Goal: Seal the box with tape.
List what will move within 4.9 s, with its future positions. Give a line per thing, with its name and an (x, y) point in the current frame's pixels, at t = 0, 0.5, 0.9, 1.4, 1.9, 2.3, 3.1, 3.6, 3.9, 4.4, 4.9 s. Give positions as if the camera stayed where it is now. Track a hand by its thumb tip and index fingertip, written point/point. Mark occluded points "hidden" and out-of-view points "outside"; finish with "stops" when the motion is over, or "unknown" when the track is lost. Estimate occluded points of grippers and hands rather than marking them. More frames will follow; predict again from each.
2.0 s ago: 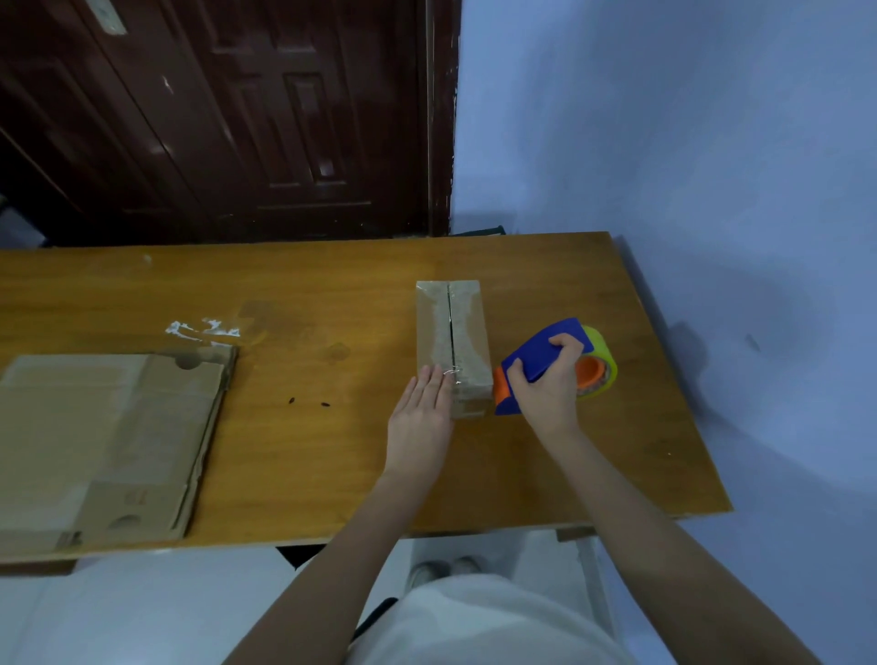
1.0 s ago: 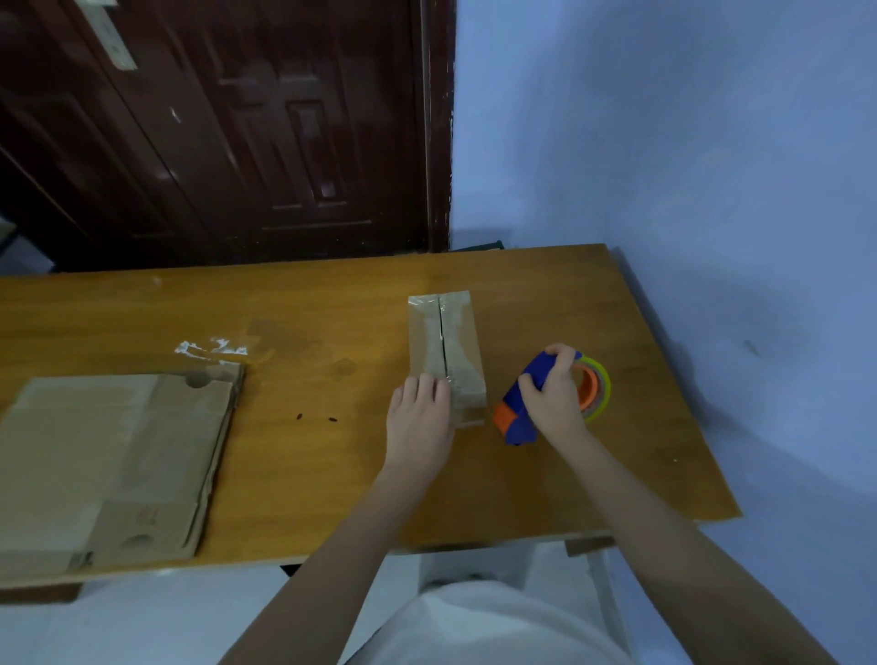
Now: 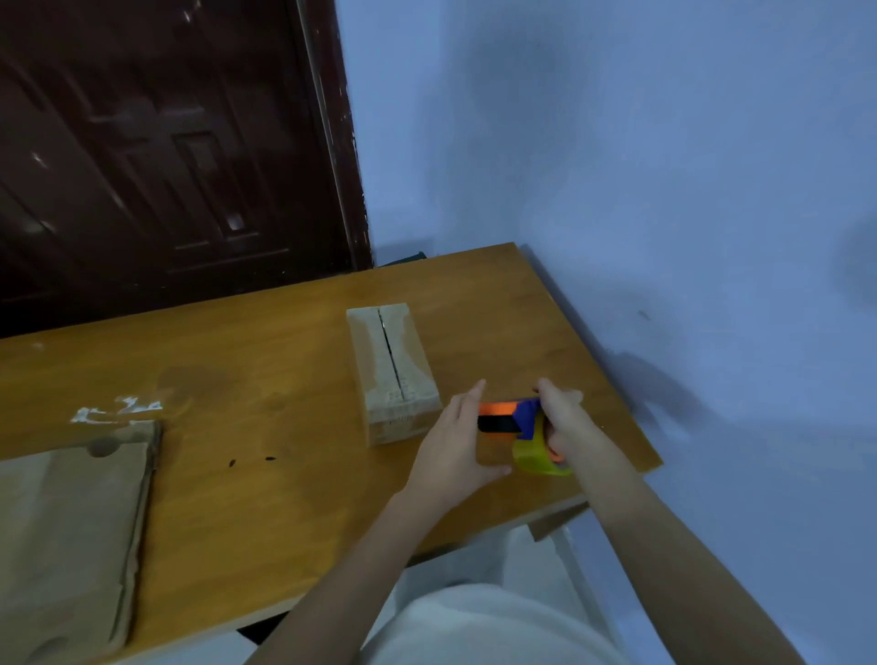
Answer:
orange and blue tape dispenser with yellow tape: (532, 432) (527, 431) (523, 435) (529, 435) (533, 441) (517, 426) (514, 410) stops
small taped cardboard box: (392, 370) (392, 370) (392, 370) (392, 370) (392, 370) (392, 370) (392, 370) (387, 378) (390, 387) stops
left hand: (518, 470)/(482, 375) (509, 420)/(488, 386) (512, 412)/(506, 389) (517, 397)/(512, 397) (495, 382)/(510, 412) (502, 408)/(518, 421) (363, 430)/(383, 426) (351, 441)/(349, 419) (366, 442)/(350, 421) (375, 443)/(354, 427) (374, 446)/(355, 429)
right hand: (532, 386)/(549, 395) (529, 392)/(518, 402) (528, 389)/(508, 409) (521, 432)/(523, 403) (523, 428)/(531, 420) (503, 407)/(516, 408) (447, 384)/(440, 376) (439, 413)/(430, 394) (436, 431)/(434, 414) stops

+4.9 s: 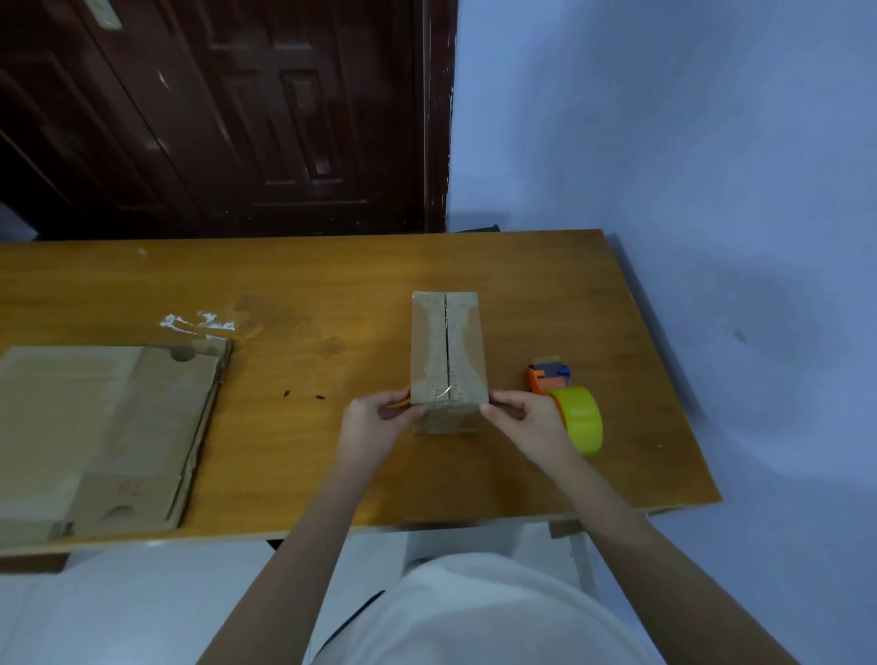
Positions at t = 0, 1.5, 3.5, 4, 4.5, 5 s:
small taped cardboard box: (448, 358) (441, 355) (453, 378) (448, 342) (442, 300) (350, 271)
left hand: (419, 409)/(404, 388) (430, 409)/(422, 381) unknown
right hand: (482, 406)/(488, 389) (461, 402)/(462, 376) unknown

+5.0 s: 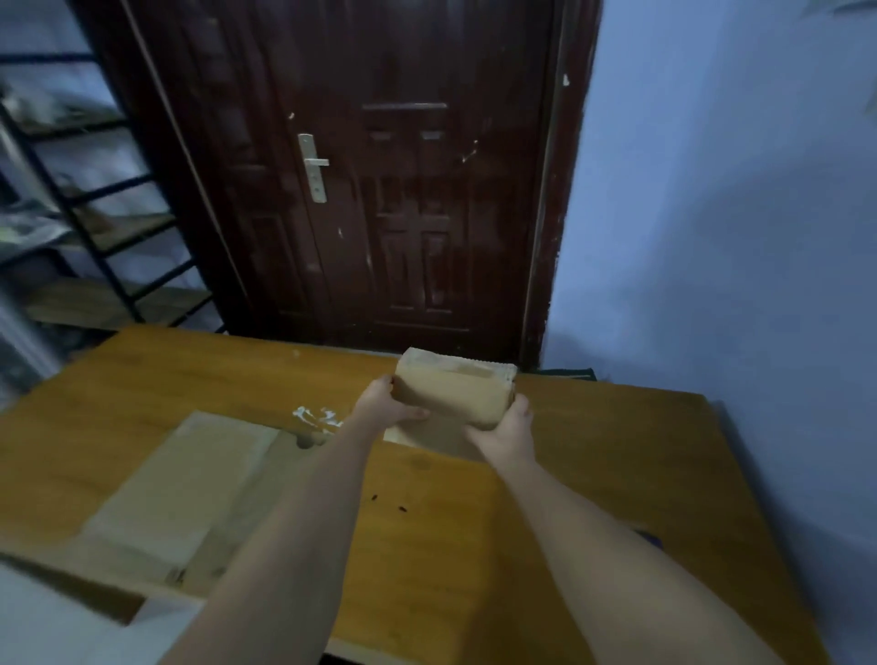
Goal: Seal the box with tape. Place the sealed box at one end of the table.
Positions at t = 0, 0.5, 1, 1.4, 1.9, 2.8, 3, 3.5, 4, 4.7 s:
small taped cardboard box: (451, 400) (311, 423) (79, 517) outside outside (115, 337) (144, 307) (180, 317) (188, 326) (184, 329)
plain foldable cardboard carton with notched flaps: (212, 494) (212, 494) (212, 494) (212, 494) (212, 494) (212, 494) (212, 494) (212, 494) (212, 494) (284, 507)
left hand: (431, 411)/(389, 377) (295, 433)/(244, 427) (61, 531)/(8, 529) outside outside (106, 339)/(101, 328) (135, 309)/(135, 299) (168, 325)/(167, 312) (166, 353)/(157, 340) (138, 392)/(150, 383)
right hand: (461, 426)/(512, 393) (326, 436)/(374, 400) (107, 515)/(181, 459) outside/(32, 498) outside (128, 343)/(174, 331) (156, 316)/(194, 304) (202, 335)/(232, 320) (210, 351)/(238, 339) (156, 395)/(198, 392)

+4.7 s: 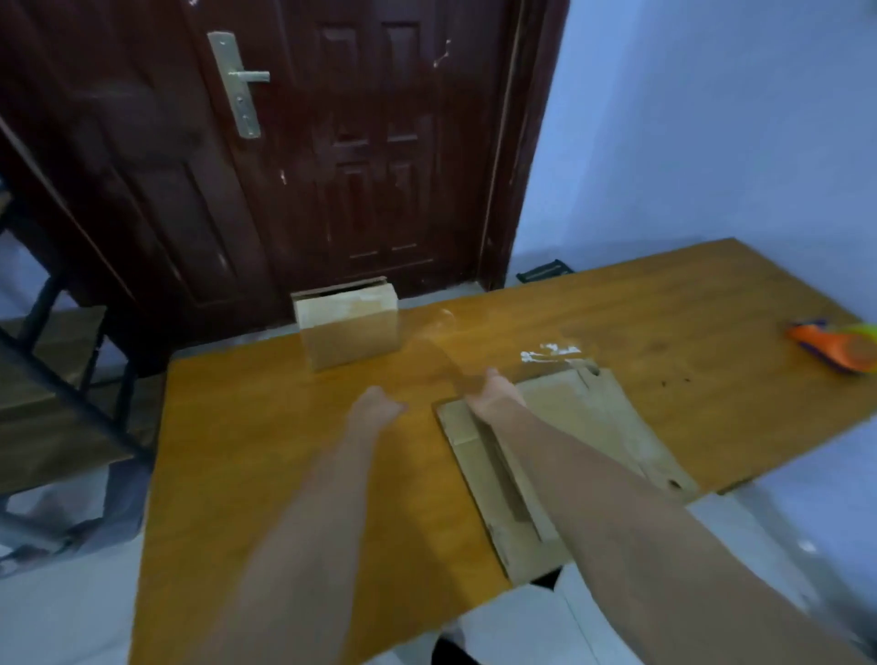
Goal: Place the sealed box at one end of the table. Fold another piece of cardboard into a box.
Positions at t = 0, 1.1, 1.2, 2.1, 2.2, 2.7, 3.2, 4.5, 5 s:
plain foldable cardboard carton with notched flaps: (582, 439) (556, 449) (554, 449) (561, 441) (572, 435) (731, 472) (845, 468) (744, 294) (713, 286)
left hand: (410, 405)/(380, 397) (543, 445)/(490, 431) (543, 440)/(489, 428) (550, 418)/(501, 410) (564, 408)/(512, 393) (730, 429)/(673, 399) (867, 433)/(793, 392) (744, 273)/(688, 270) (714, 271)/(657, 279)
right hand: (465, 391)/(490, 370) (633, 440)/(661, 427) (630, 441)/(660, 427) (614, 440)/(667, 443) (625, 432)/(671, 447) (807, 480)/(873, 528) outside (815, 278)/(830, 295) (771, 264)/(754, 275)

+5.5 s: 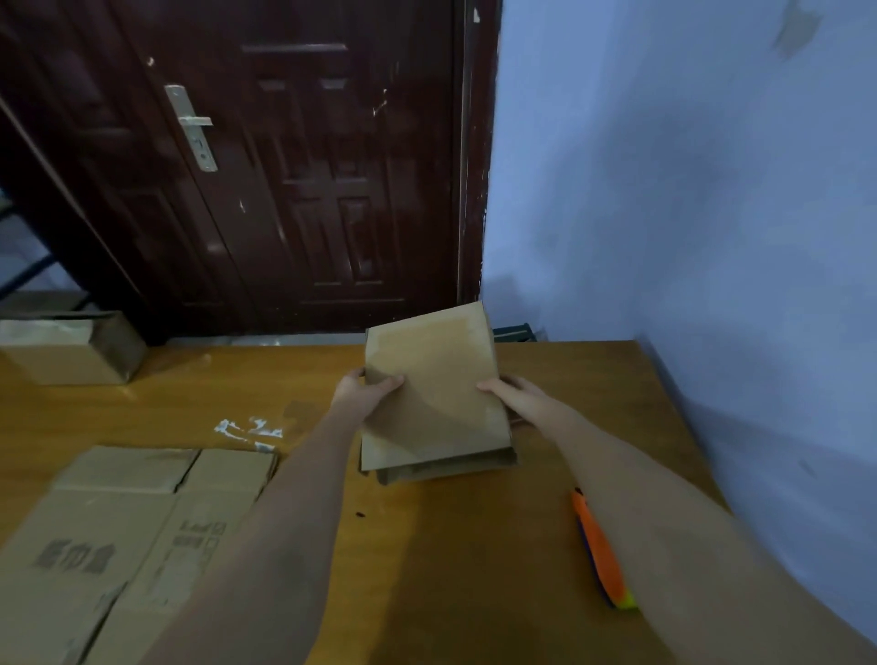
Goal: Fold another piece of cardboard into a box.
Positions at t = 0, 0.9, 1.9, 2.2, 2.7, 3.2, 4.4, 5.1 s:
plain foldable cardboard carton with notched flaps: (436, 392) (455, 412) (460, 436) stops
left hand: (403, 376)/(365, 370) (421, 436)/(381, 401) (377, 391)/(376, 377) (376, 394)/(378, 381) (390, 403)/(392, 370) (414, 415)/(396, 354) (414, 439)/(407, 390) (411, 433)/(413, 399)
right hand: (472, 382)/(497, 380) (479, 453)/(512, 400) (532, 388)/(532, 382) (531, 392)/(533, 381) (519, 409)/(513, 375) (488, 424)/(506, 343) (512, 452)/(509, 397) (519, 435)/(505, 409)

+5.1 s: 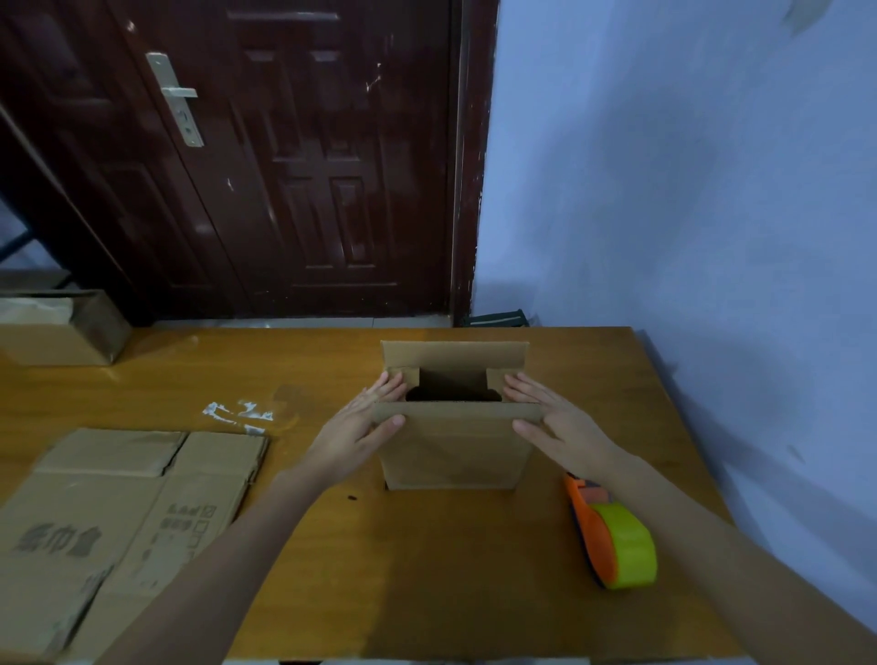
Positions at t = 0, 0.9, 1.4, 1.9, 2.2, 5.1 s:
left hand: (404, 416)/(406, 382) (403, 402)/(377, 345) (396, 403)/(399, 380) stops
right hand: (514, 419)/(500, 393) (496, 413)/(506, 330) (504, 409)/(490, 381) (421, 439)/(432, 380) (461, 434)/(473, 373) unknown

